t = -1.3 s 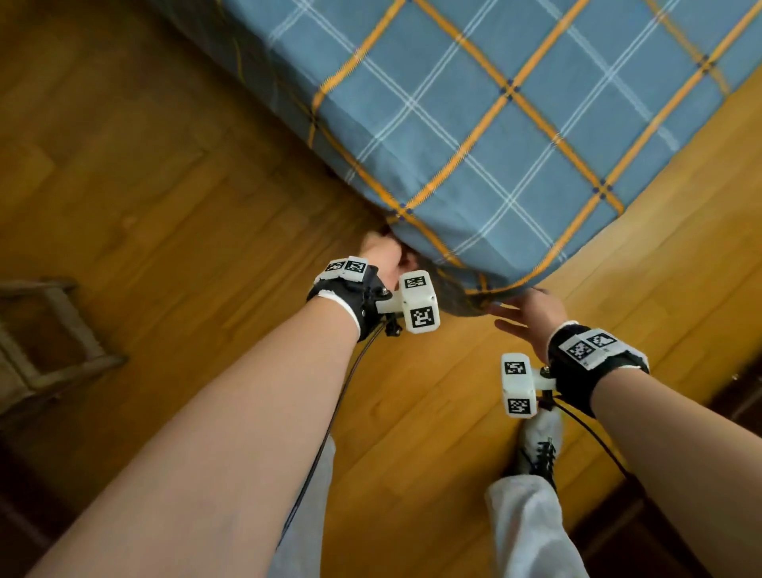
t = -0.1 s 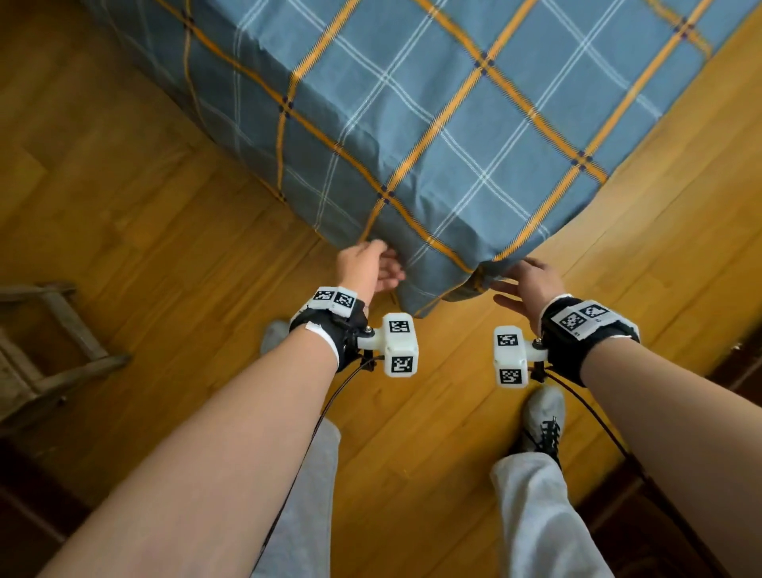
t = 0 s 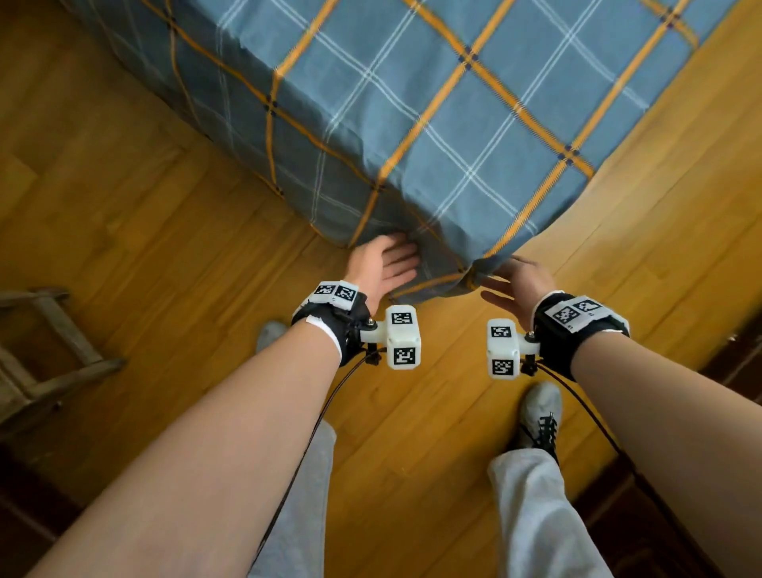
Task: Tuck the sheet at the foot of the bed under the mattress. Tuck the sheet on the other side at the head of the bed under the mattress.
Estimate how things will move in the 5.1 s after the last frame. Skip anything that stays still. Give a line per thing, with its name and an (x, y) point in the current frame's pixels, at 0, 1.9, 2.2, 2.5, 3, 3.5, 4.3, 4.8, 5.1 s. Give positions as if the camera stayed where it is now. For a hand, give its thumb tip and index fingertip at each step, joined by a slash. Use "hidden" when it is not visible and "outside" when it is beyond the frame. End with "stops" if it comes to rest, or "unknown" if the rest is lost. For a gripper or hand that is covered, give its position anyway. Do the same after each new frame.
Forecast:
blue plaid bed sheet: (423, 113) (461, 142) (458, 143) (456, 143) (450, 144) outside stops
left hand: (395, 240)/(409, 240) (419, 251)/(421, 259) unknown

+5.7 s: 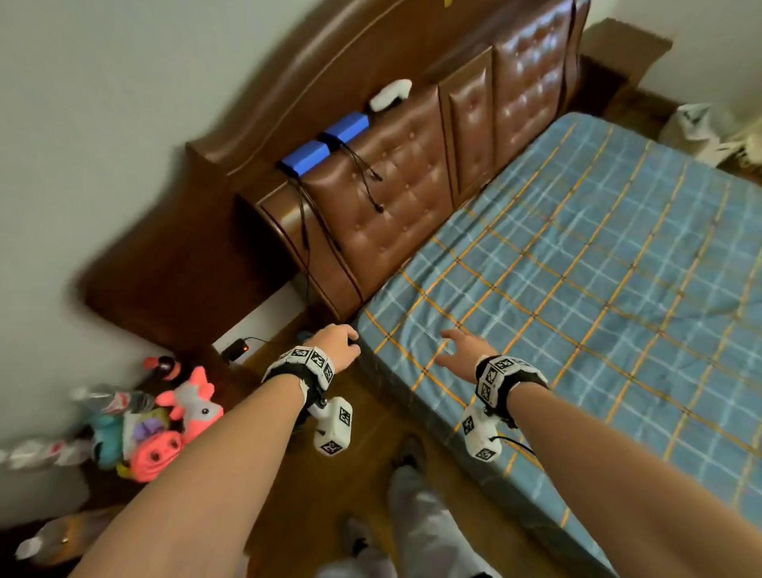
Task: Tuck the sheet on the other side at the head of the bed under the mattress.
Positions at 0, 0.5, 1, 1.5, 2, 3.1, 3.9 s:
blue plaid bed sheet: (595, 286) (595, 286) (454, 288) (448, 287) stops
left hand: (359, 346)/(357, 337) (349, 328)/(342, 320) (352, 327)/(352, 330) (340, 339)/(343, 339) (337, 337)/(339, 339) (355, 326)/(356, 332) (352, 325)/(353, 334)
right hand: (435, 356)/(441, 331) (378, 324)/(391, 318) (393, 319)/(398, 327) (378, 302)/(388, 309) (374, 292)/(376, 298) (385, 309)/(391, 313) (383, 286)/(391, 296)

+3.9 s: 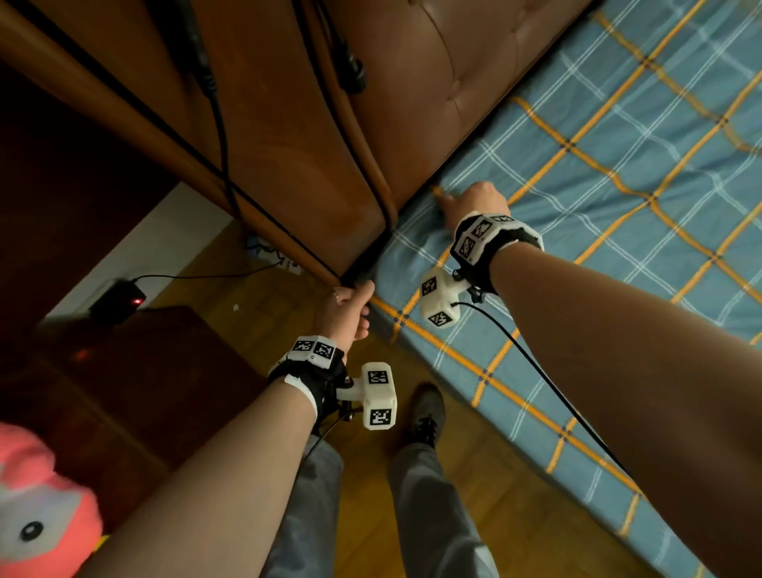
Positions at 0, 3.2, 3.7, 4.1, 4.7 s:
blue plaid bed sheet: (619, 214) hidden (480, 325) outside outside

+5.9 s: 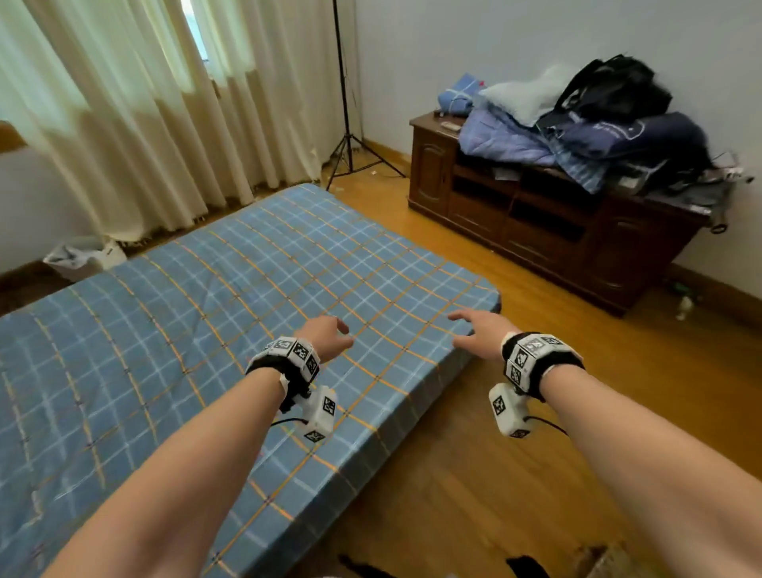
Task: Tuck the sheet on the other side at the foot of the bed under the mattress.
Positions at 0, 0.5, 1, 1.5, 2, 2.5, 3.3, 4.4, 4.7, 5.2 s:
blue plaid bed sheet: (214, 328) (214, 328) (214, 328) (214, 328) (214, 328) (214, 328) (214, 328) (304, 192) (304, 190) (307, 202)
left hand: (351, 338)/(346, 333) (472, 236)/(465, 240) (520, 171)/(513, 174) (499, 134)/(493, 140) (424, 115)/(420, 120) (347, 103)/(342, 108) (294, 120)/(294, 125) (311, 186)/(313, 186) (311, 184)/(312, 183) (319, 195)/(316, 198)
right hand: (451, 341)/(449, 317) (545, 237)/(540, 228) (566, 164)/(561, 164) (518, 126)/(510, 128) (442, 101)/(437, 105) (350, 97)/(344, 102) (281, 117)/(275, 125) (302, 185)/(301, 186) (302, 184)/(301, 183) (300, 196)/(302, 198)

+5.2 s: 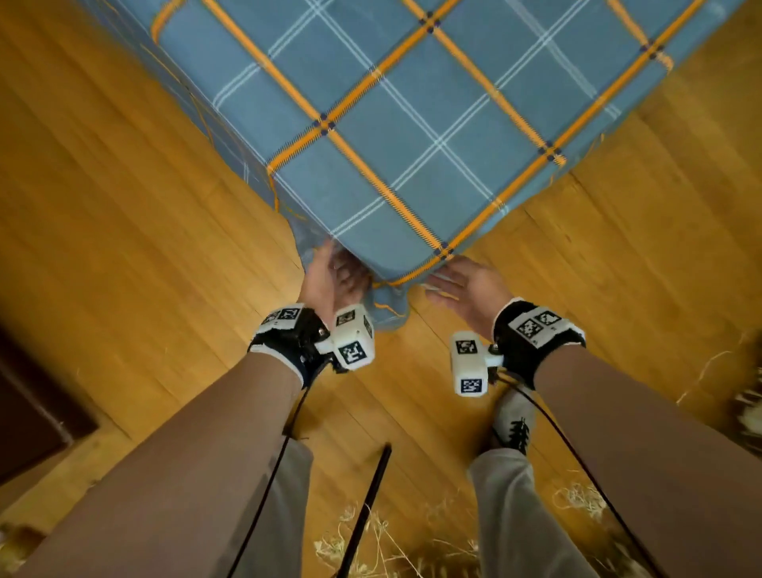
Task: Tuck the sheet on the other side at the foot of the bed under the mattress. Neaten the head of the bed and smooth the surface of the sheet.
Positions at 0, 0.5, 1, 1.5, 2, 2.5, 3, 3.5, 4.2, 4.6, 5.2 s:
blue plaid bed sheet: (393, 119) (398, 173) (397, 168) (395, 165) (397, 166) outside stops
left hand: (346, 238)/(363, 247) (334, 229)/(365, 235) (324, 239)/(328, 225) (320, 247)/(317, 252) (329, 208)/(353, 214) (302, 251)/(320, 257) (312, 203)/(372, 159) unknown
right hand: (443, 264)/(431, 262) (458, 222)/(425, 233) (459, 217)/(428, 234) (458, 220)/(423, 237) (461, 220)/(421, 235) (471, 264)/(436, 291) unknown

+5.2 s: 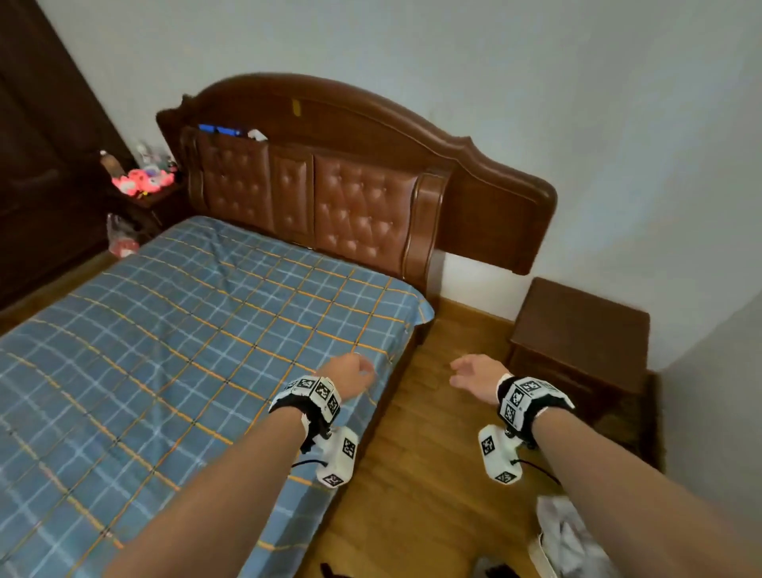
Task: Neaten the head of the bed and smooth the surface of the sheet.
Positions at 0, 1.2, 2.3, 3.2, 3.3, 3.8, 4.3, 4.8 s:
blue plaid bed sheet: (190, 358) (190, 358) (290, 305) (299, 299) (300, 295) (329, 289) (336, 287) (335, 293)
left hand: (374, 375)/(372, 373) (323, 257)/(318, 266) (358, 292)/(344, 299) (375, 301)/(364, 294) (377, 299)/(366, 291) (409, 298)/(393, 282) (416, 295)/(404, 278) (410, 296)/(395, 279)
right hand: (448, 383)/(449, 371) (356, 243)/(357, 244) (361, 274)/(366, 271) (388, 277)/(390, 276) (391, 280)/(396, 277) (409, 289)/(416, 291) (423, 293)/(423, 299) (419, 307)/(418, 296)

